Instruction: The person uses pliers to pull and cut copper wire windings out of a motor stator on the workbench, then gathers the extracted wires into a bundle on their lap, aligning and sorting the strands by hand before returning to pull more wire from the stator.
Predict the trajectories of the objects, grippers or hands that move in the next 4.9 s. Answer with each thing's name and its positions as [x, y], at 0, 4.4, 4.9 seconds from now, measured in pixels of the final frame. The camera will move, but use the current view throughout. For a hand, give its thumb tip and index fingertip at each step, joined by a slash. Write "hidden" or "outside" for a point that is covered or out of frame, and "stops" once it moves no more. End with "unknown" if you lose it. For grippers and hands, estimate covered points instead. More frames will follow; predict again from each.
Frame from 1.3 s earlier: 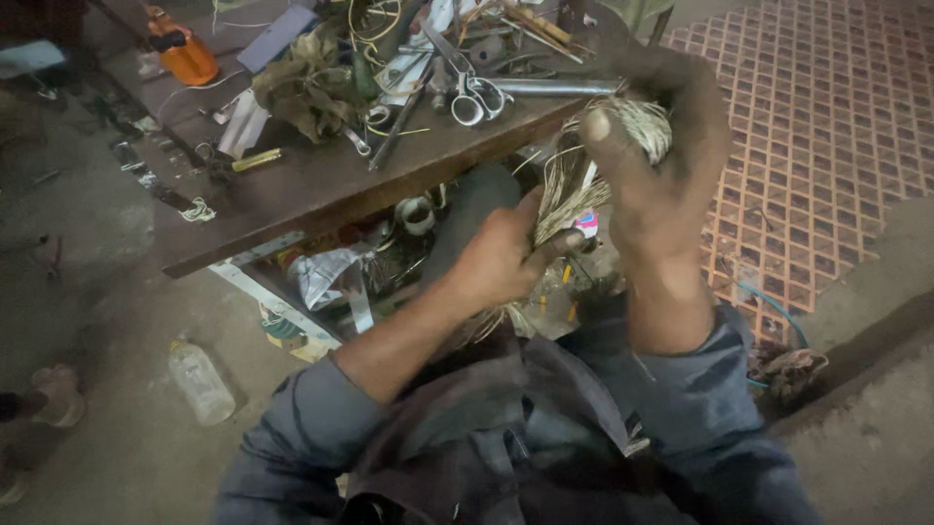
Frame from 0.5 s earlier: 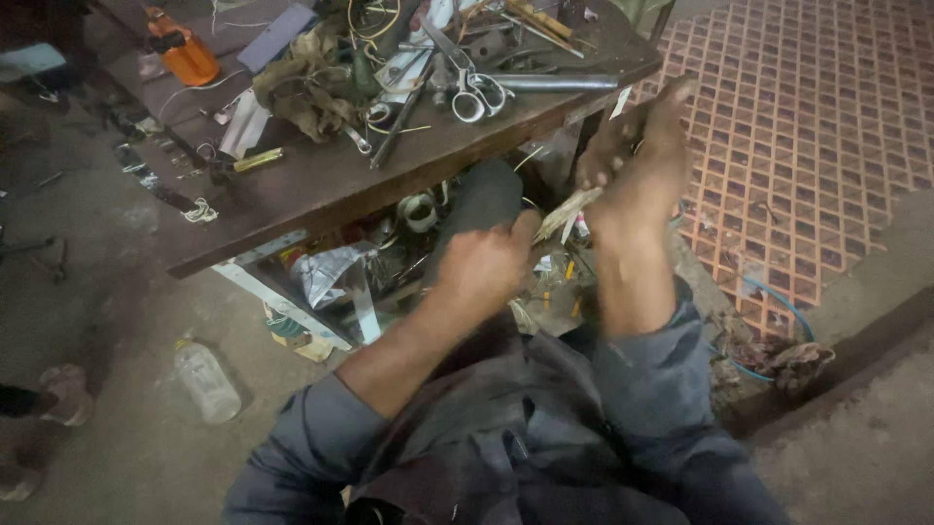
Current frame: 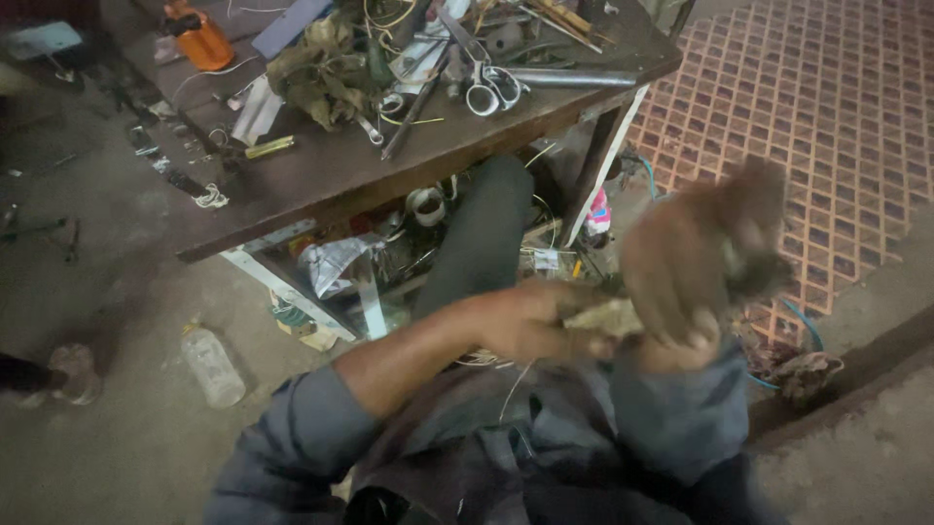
thick bundle of copper winding wire: [601, 316] outside outside
right hand: [780, 225]/[729, 217] outside outside

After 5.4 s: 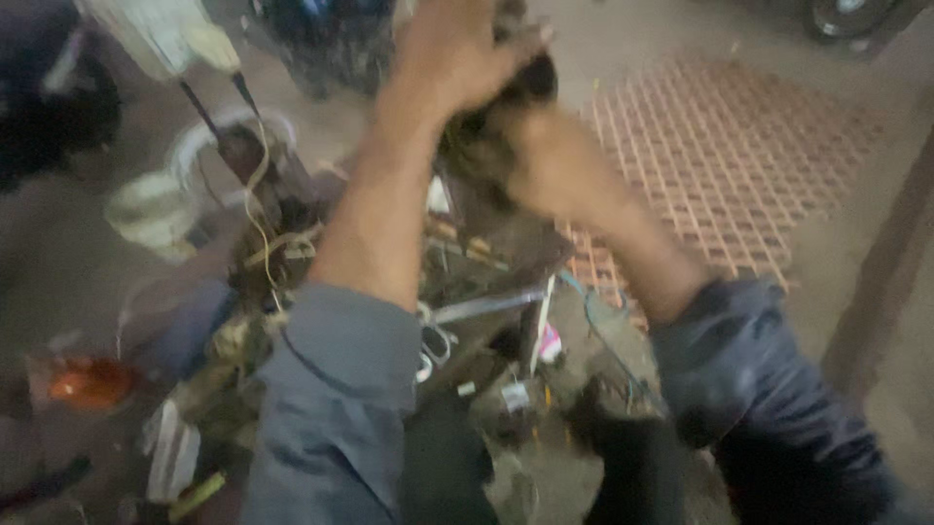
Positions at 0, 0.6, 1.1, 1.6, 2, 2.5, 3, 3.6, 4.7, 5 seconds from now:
thin coil of copper winding wire: hidden [528, 121] [520, 176] [543, 293] [569, 422] [470, 192] [542, 127] [458, 208] [597, 428] [651, 458]
left hand: [540, 42]/[504, 10] [555, 43]/[507, 14] [545, 50]/[501, 21] [636, 139]/[606, 29] [573, 425]/[633, 314] [418, 164]/[394, 149] [507, 110]/[480, 97] [423, 194]/[410, 187] [520, 354]/[534, 318] [587, 414]/[626, 362]
right hand: [487, 157]/[496, 137] [499, 189]/[495, 162] [494, 266]/[487, 224] [694, 498]/[700, 486] [621, 477]/[627, 450] [544, 253]/[552, 226] [521, 241]/[519, 223] [532, 323]/[536, 317] [702, 450]/[688, 444] [781, 499]/[743, 476]

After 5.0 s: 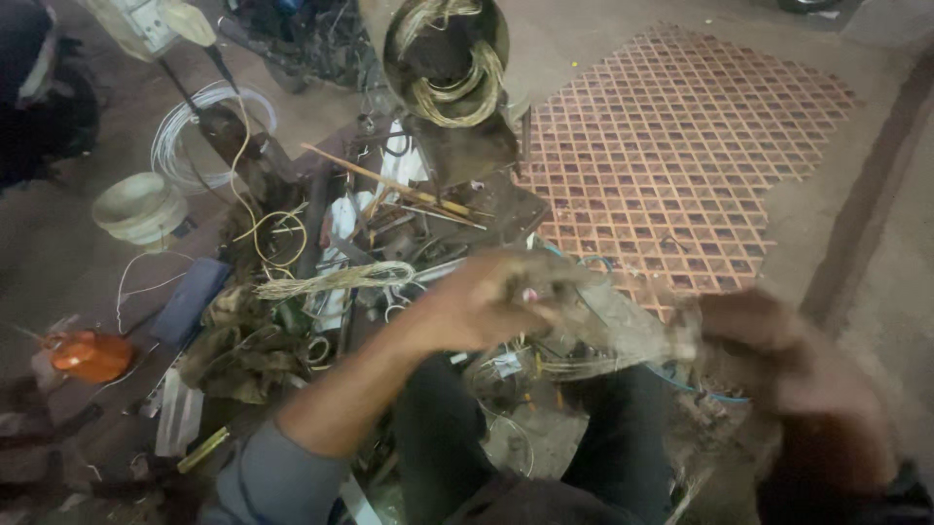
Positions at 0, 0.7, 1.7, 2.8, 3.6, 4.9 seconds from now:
thin coil of copper winding wire: [598, 350] [575, 238] [569, 210] [529, 206] [498, 177] [482, 186]
left hand: [543, 319]/[575, 273] [534, 276]/[529, 287] [557, 264]/[551, 242] [519, 269]/[524, 279] [489, 205]/[493, 198] [490, 232]/[447, 172]
right hand: [704, 368]/[675, 357] [642, 240]/[643, 232] [590, 140]/[570, 126] [527, 192]/[505, 158] [516, 136]/[494, 143] [521, 162]/[499, 153]

